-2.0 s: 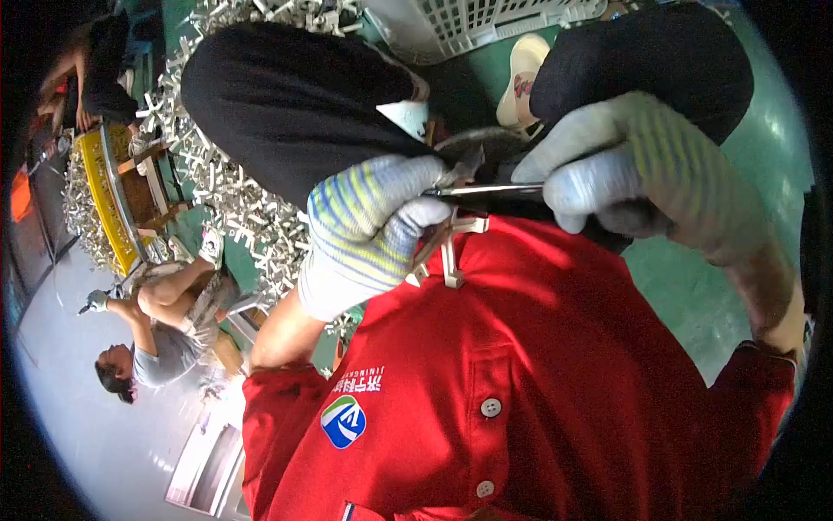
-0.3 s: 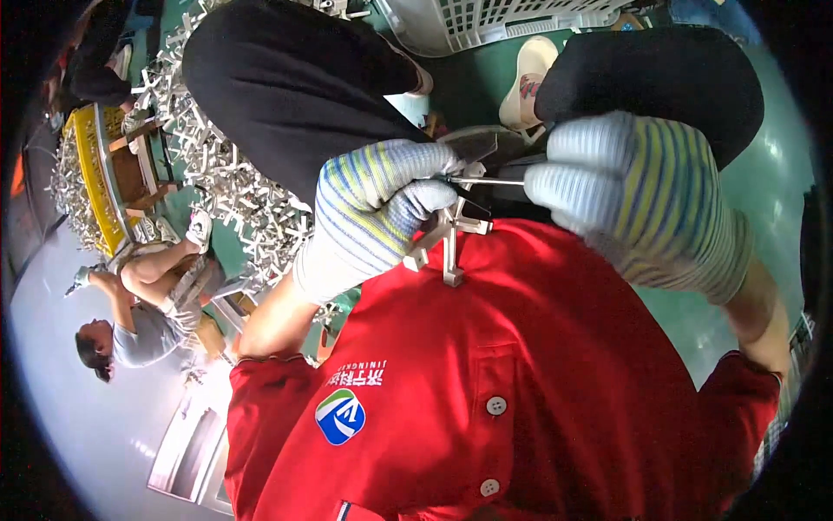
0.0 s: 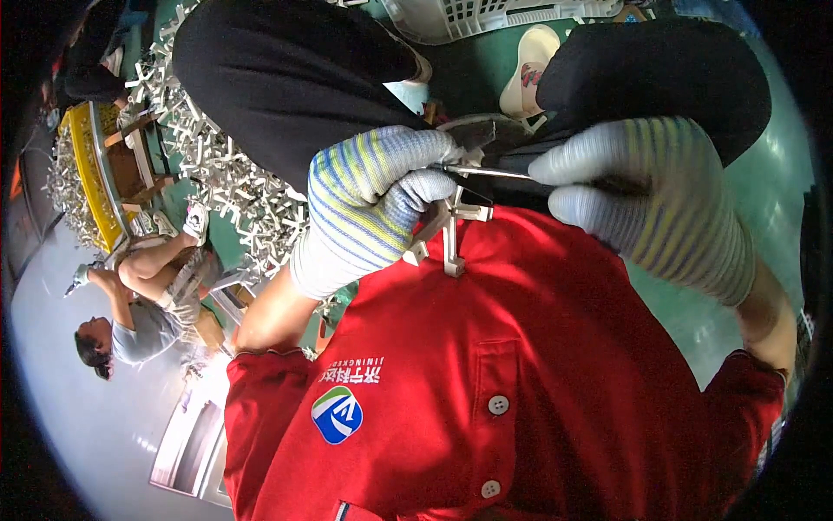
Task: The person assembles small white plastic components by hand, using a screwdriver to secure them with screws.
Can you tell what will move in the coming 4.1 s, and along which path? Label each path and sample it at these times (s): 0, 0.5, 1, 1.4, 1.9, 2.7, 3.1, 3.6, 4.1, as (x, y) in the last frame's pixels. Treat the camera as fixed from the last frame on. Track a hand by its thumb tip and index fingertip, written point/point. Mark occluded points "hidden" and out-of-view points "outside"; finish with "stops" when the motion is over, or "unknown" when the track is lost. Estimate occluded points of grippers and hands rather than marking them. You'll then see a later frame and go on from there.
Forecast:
yellow-handled screwdriver: (547, 178) (537, 169) (512, 139) (462, 98) (474, 121) (463, 83) (440, 100) (475, 92) (464, 89)
white five-armed plastic component: (450, 207) (443, 203) (415, 173) (379, 160) (386, 173) (369, 136) (371, 152) (375, 145) (373, 131)
left hand: (443, 180)/(451, 148) (433, 178)/(437, 144) (401, 144)/(409, 120) (368, 128)/(372, 107) (375, 141)/(381, 115) (359, 110)/(366, 83) (364, 125)/(370, 97) (369, 114)/(370, 89) (366, 105)/(367, 79)
right hand: (585, 216)/(556, 174) (556, 211)/(539, 166) (542, 142)/(508, 115) (498, 147)/(462, 106) (526, 169)/(478, 138) (461, 103)/(459, 89) (445, 121)/(431, 82) (446, 73)/(445, 109) (453, 91)/(429, 105)

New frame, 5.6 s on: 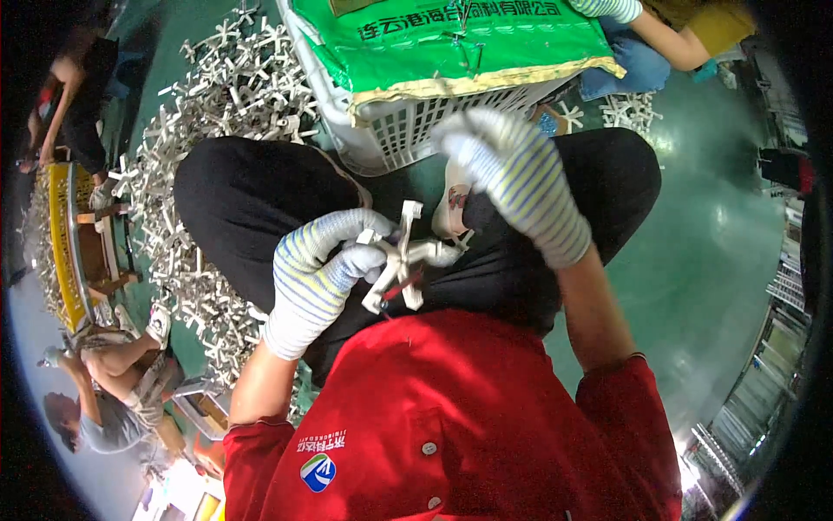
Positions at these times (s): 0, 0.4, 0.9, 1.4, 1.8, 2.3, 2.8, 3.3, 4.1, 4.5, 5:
yellow-handled screwdriver: (466, 124) (486, 31) (476, 82) (459, 161) (440, 244) (432, 246) (427, 252) (441, 265) (437, 41) (465, 103) (460, 244)
white five-armed plastic component: (400, 258) (394, 255) (397, 251) (388, 275) (391, 310) (396, 317) (395, 319) (393, 294) (390, 277) (382, 268) (394, 308)
forked metal strip with screw: hidden hidden hidden hidden (403, 304) (407, 302) (392, 305) (396, 285) (384, 247) (379, 241) (394, 277)
left hand: (386, 255)/(381, 237) (394, 254)/(390, 231) (390, 253)/(387, 237) (375, 278)/(373, 253) (380, 290)/(382, 263) (381, 294)/(377, 268) (380, 291)/(379, 273) (383, 279)/(379, 257) (366, 251)/(367, 236) (355, 248)/(355, 228) (377, 291)/(375, 269)
right hand: (453, 144)/(448, 140) (469, 37)/(479, 25) (465, 25)/(468, 29) (446, 53)/(455, 48) (398, 277)/(390, 259) (394, 275)/(387, 259) (390, 275)/(391, 260) (408, 277)/(407, 261) (431, 51)/(439, 42) (408, 124)/(414, 102) (435, 276)/(416, 247)

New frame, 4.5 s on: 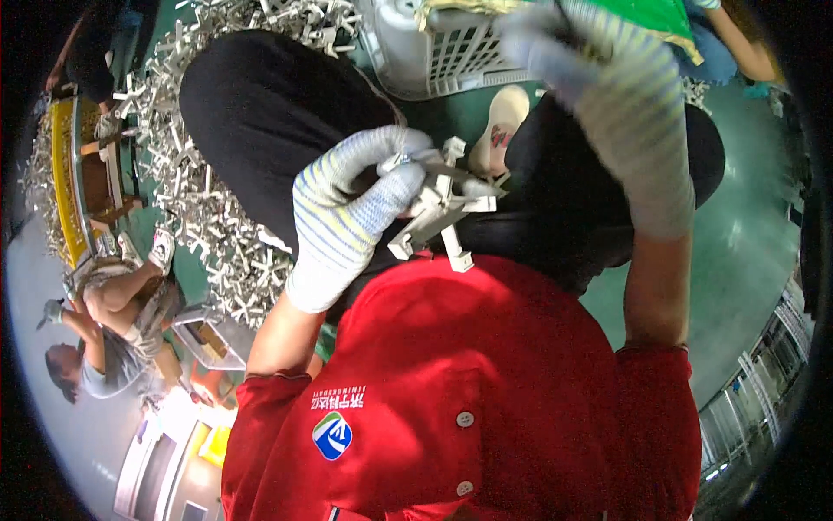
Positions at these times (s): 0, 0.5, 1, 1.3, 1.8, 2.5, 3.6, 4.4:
yellow-handled screwdriver: (575, 36) (543, 187) (540, 216) (538, 214) (523, 210) (541, 206) (459, 246) (398, 263)
white five-armed plastic component: (442, 202) (450, 250) (486, 279) (491, 281) (481, 283) (430, 274) (420, 280) (370, 288)
forked metal strip with screw: (442, 169) (454, 214) (504, 246) (503, 243) (479, 226) (430, 244) hidden hidden
left hand: (412, 175)/(414, 152) (432, 228)/(433, 202) (483, 266)/(484, 235) (483, 270)/(487, 236) (463, 264)/(466, 228) (404, 237)/(406, 224) (413, 248)/(416, 227) (344, 256)/(334, 234)
right hand: (508, 41)/(512, 21) (511, 219)/(490, 182) (493, 261)/(494, 230) (497, 258)/(502, 236) (476, 248)/(483, 238) (550, 231)/(538, 187) (476, 254)/(452, 233) (408, 270)/(373, 247)

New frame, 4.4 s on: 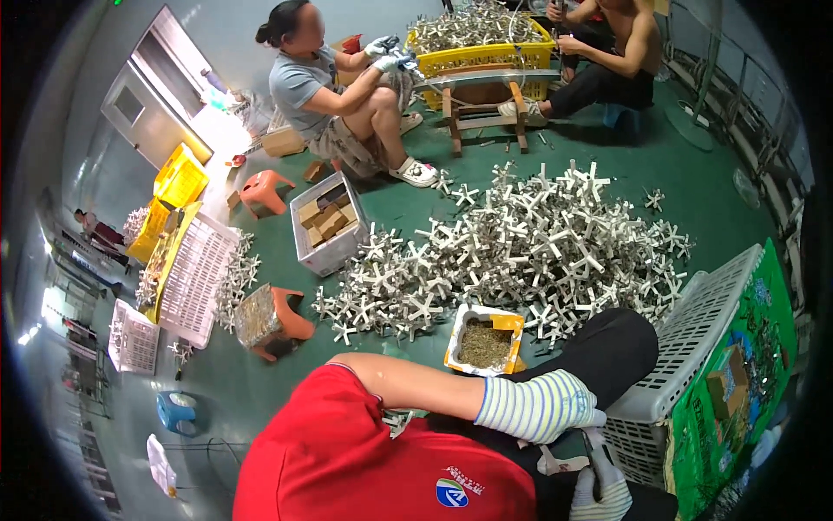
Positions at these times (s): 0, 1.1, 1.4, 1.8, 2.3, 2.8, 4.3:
yellow-handled screwdriver: (592, 466) (555, 475) (553, 481) (553, 486) (563, 491) (565, 490) (569, 484)
white five-armed plastic component: (547, 451) (509, 449) (508, 452) (508, 456) (513, 460) stops
left hand: (569, 432)/(583, 425) (537, 452)/(539, 449) (537, 450)/(541, 448) (541, 460)/(546, 451) (546, 462)/(549, 453) (548, 455)/(549, 449) (548, 454)/(551, 449)
right hand: (591, 472)/(597, 452) (552, 490)/(564, 468) (549, 493)/(562, 472) (555, 496)/(566, 474) (564, 494)/(577, 476) (573, 486)/(562, 479) (565, 482)/(571, 470)

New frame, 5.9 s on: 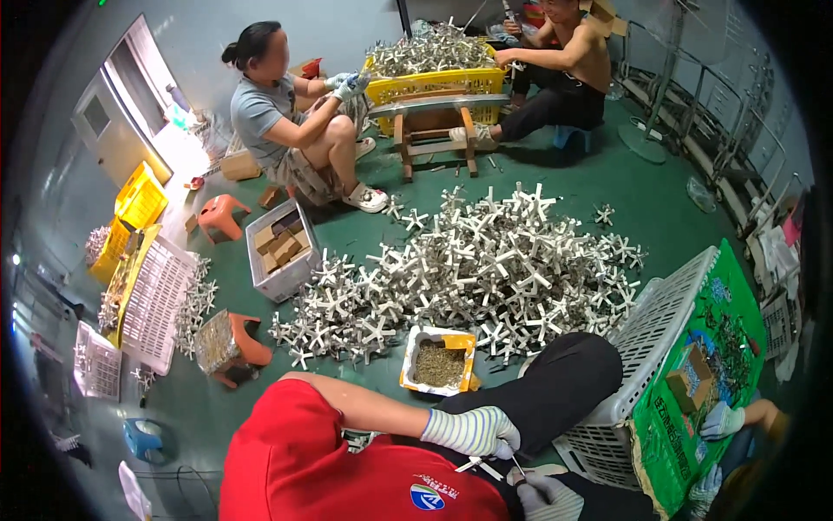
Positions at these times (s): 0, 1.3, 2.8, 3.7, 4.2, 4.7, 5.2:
yellow-handled screwdriver: (528, 482) (529, 485) (530, 487) (532, 484) (526, 490) (526, 478) (588, 485)
white five-armed plastic component: (478, 460) (478, 460) (479, 459) (476, 458) (471, 468) (473, 456) (541, 442)
left hand: (509, 457)/(513, 452) (507, 458)/(512, 452) (511, 456)/(515, 452) (509, 452)/(511, 451) (505, 462)/(504, 461) (504, 447)/(504, 444) (540, 438)/(545, 431)
right hand: (533, 481)/(535, 471) (540, 482)/(529, 476) (532, 496)/(536, 478) (531, 488)/(535, 472) (524, 498)/(528, 488) (528, 483)/(525, 476) (582, 490)/(572, 485)

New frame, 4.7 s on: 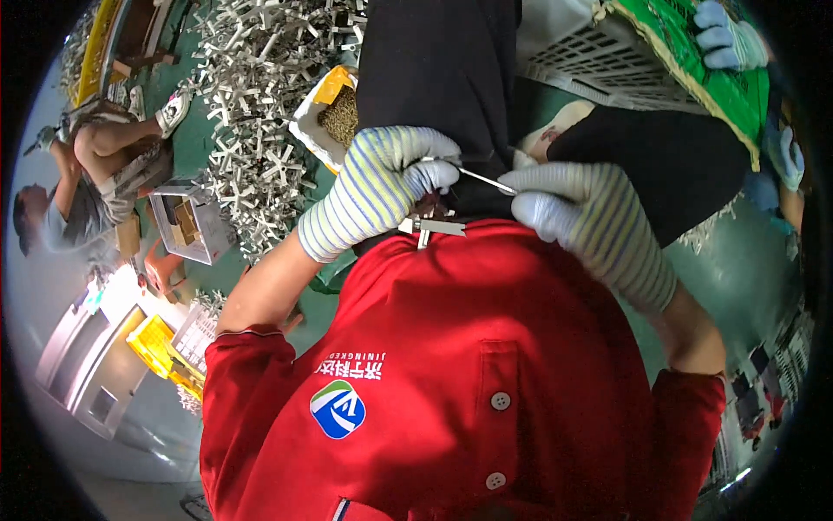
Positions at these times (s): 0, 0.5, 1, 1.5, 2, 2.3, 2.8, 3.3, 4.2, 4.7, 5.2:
yellow-handled screwdriver: (523, 194) (631, 152) (605, 112) (600, 111) (588, 113) (586, 108) (737, 118) (668, 26) (625, 147) (617, 164) (606, 163)
white five-armed plastic component: (424, 219) (472, 141) (555, 146) (560, 146) (547, 145) (560, 159) (561, 144) (564, 124) (551, 192) (546, 204) (529, 204)
forked metal strip with screw: hidden (460, 131) (555, 146) (537, 136) (541, 137) hidden hidden hidden (539, 262) (551, 267) (538, 259)
forked metal strip with screw: hidden hidden hidden hidden hidden hidden hidden hidden (581, 171) (573, 184) (557, 196)
left hand: (450, 170)/(451, 163) (461, 138)/(462, 115) (546, 133)/(537, 121) (538, 137)/(535, 122) (550, 125)/(545, 111) (569, 143)/(568, 110) (557, 144)/(555, 128) (562, 133)/(563, 114) (560, 156)/(562, 138) (556, 166)/(560, 154) (542, 179)/(541, 153)
right hand: (530, 203)/(520, 188) (629, 170)/(604, 161) (601, 132)/(585, 103) (593, 125)/(578, 105) (580, 132)/(567, 109) (579, 130)/(575, 100) (717, 101)/(713, 97) (662, 27)/(668, 20) (589, 154)/(583, 143) (584, 166)/(583, 149) (562, 171)/(564, 157)

